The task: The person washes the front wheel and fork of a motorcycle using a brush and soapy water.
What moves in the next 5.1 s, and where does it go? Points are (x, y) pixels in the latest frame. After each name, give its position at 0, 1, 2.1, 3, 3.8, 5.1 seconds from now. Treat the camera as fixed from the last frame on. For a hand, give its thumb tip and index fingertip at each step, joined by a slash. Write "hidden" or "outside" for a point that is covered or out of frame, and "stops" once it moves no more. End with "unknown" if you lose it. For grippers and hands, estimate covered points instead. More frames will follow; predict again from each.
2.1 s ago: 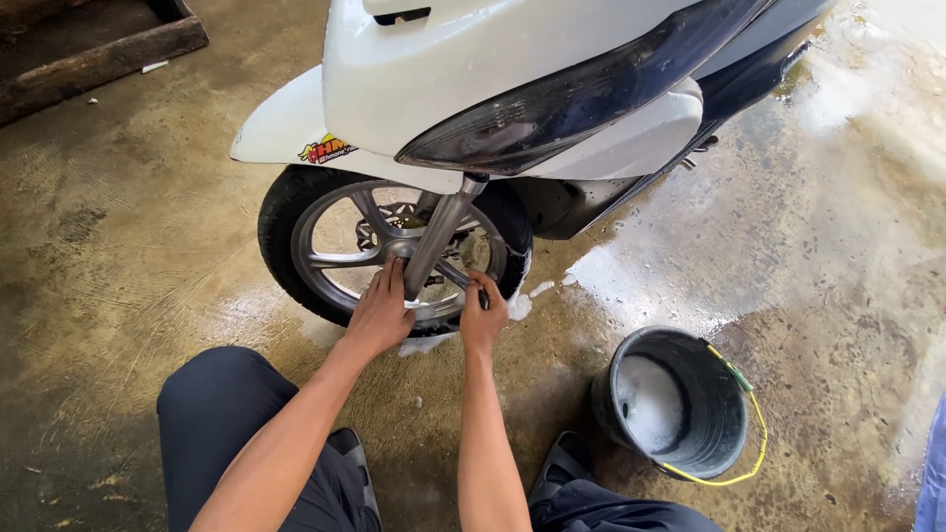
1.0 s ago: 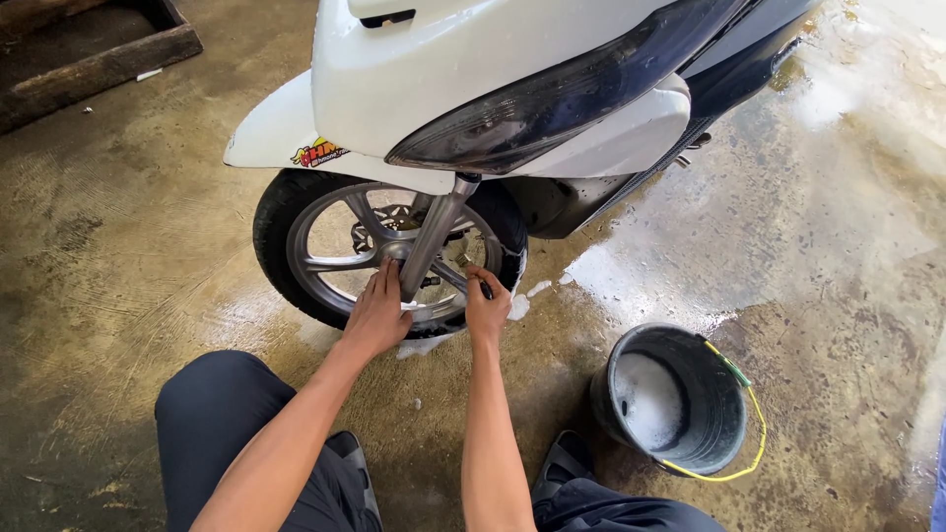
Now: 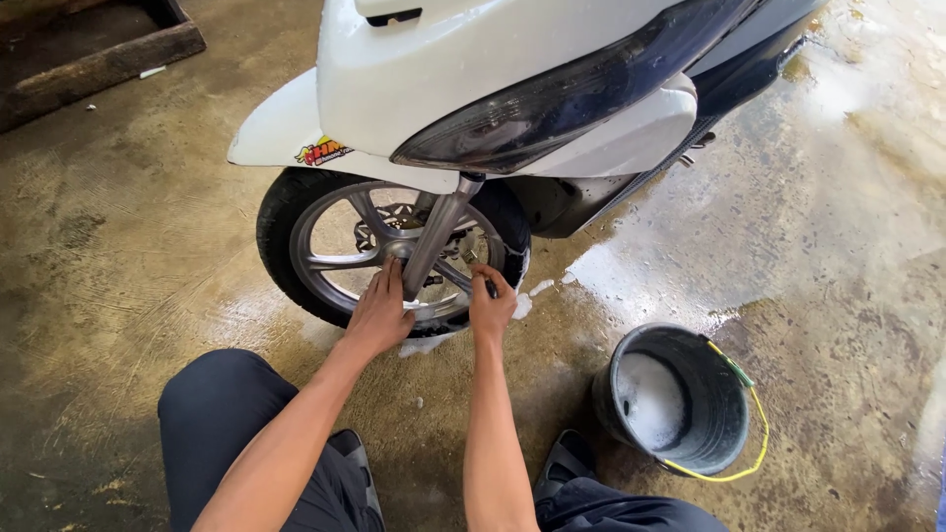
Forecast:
small paintbrush with black handle: (480, 270) (480, 269) (476, 274) (471, 282) (483, 278) (456, 280)
right hand: (477, 279)/(471, 268) (473, 277)/(468, 262) (473, 281)/(467, 267) (470, 288)/(464, 274) (477, 288)/(476, 271) (460, 284)/(452, 269)

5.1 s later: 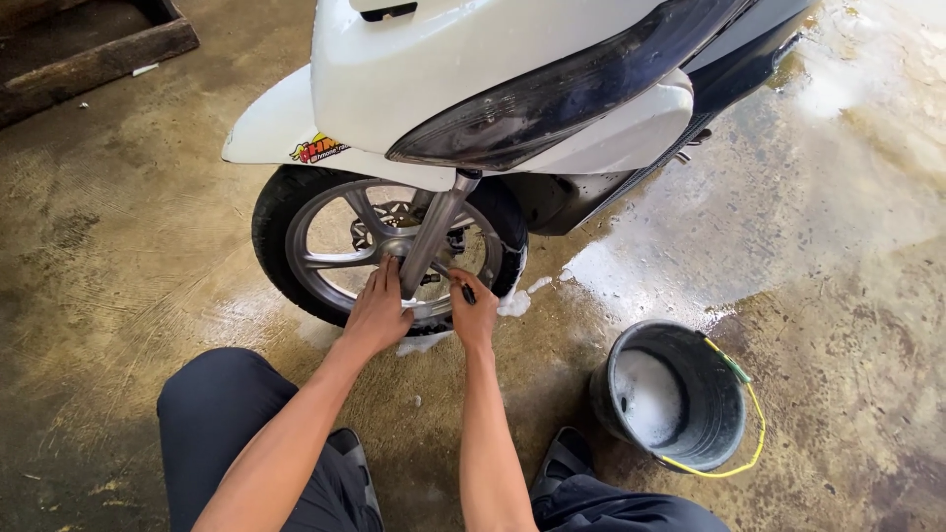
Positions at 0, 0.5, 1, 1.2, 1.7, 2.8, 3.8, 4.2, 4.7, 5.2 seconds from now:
small paintbrush with black handle: (454, 279) (453, 278) (452, 279) (451, 278) (454, 278) (464, 274) (453, 279) (476, 273) stops
right hand: (458, 284)/(450, 269) (455, 285)/(446, 274) (452, 284)/(443, 272) (450, 280)/(443, 264) (455, 283)/(446, 270) (461, 283)/(455, 268) (454, 286)/(448, 275) (473, 282)/(470, 267) stops

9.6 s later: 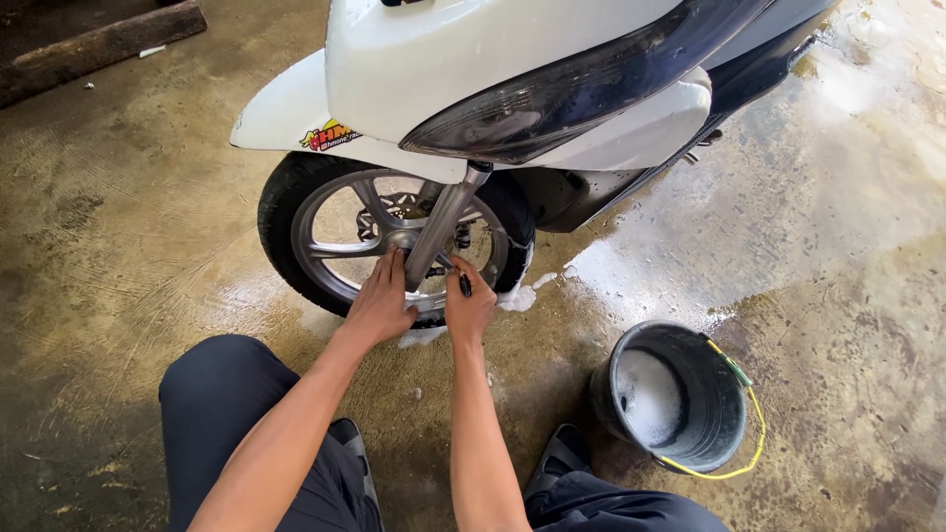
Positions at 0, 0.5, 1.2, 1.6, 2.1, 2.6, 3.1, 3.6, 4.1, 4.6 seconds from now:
small paintbrush with black handle: (458, 269) (466, 268) (463, 274) (462, 272) (468, 272) (461, 274) (569, 288) (676, 389) (661, 392) (747, 373)
left hand: (413, 310)/(398, 255) (412, 310)/(399, 255) (411, 310)/(397, 255) (411, 311)/(397, 256) (409, 311)/(396, 255) (405, 302)/(394, 273) (491, 305)/(497, 280) (607, 367)/(633, 335) (600, 375)/(630, 337) (599, 369)/(631, 327)
right hand: (457, 274)/(451, 257) (462, 271)/(461, 254) (460, 278)/(454, 266) (458, 282)/(453, 265) (466, 278)/(462, 264) (460, 284)/(457, 268) (575, 301)/(574, 288) (674, 389)/(677, 383) (658, 397)/(651, 393) (742, 379)/(745, 370)

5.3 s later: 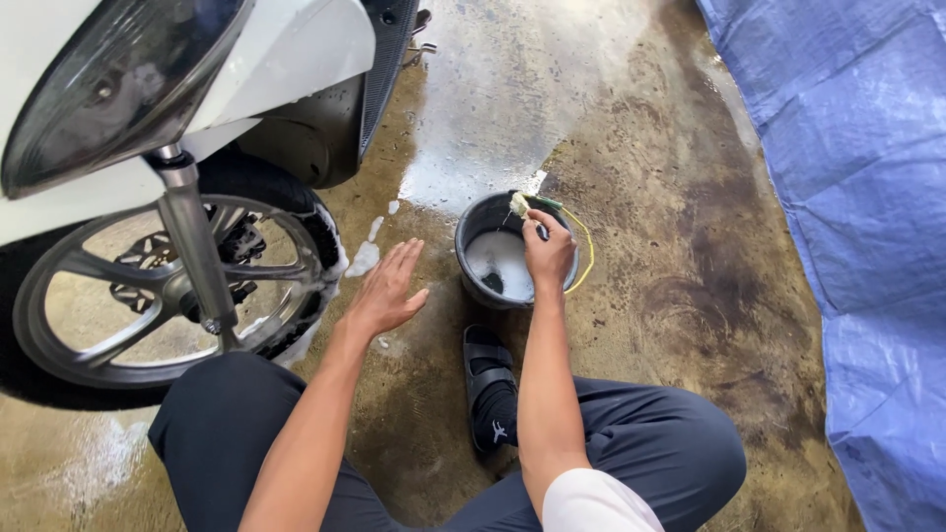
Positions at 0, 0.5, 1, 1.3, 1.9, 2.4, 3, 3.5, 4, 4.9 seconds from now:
small paintbrush with black handle: (529, 217) (518, 246) (390, 228) (281, 275) (294, 287) (283, 285) (295, 287) (281, 299) (279, 297) (280, 291)
left hand: (424, 297)/(420, 245) (420, 297)/(415, 244) (359, 305)/(349, 254) (268, 345)/(249, 293) (208, 360)/(187, 333) (207, 358)/(182, 336) (229, 357)/(190, 329) (234, 363)/(193, 329) stops
right hand: (528, 223)/(529, 213) (520, 247)/(521, 240) (396, 233)/(397, 219) (295, 280)/(287, 267) (290, 286)/(286, 282) (286, 297)/(271, 288) (286, 294)/(273, 286) (285, 304)/(269, 299) stops

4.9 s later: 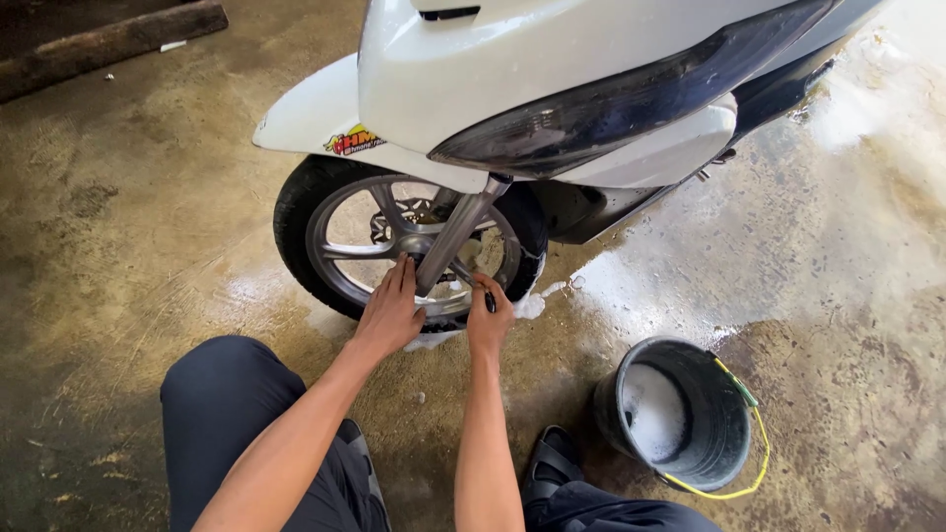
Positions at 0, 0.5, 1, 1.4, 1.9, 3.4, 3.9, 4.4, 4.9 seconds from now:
right hand: (481, 287)/(474, 274) (482, 289)/(475, 279) (485, 288)/(478, 276) (489, 284)/(486, 272) (491, 277)/(487, 266) (500, 275)/(495, 264) (504, 276)/(501, 268) (498, 272)/(497, 263) (497, 272)/(496, 262)

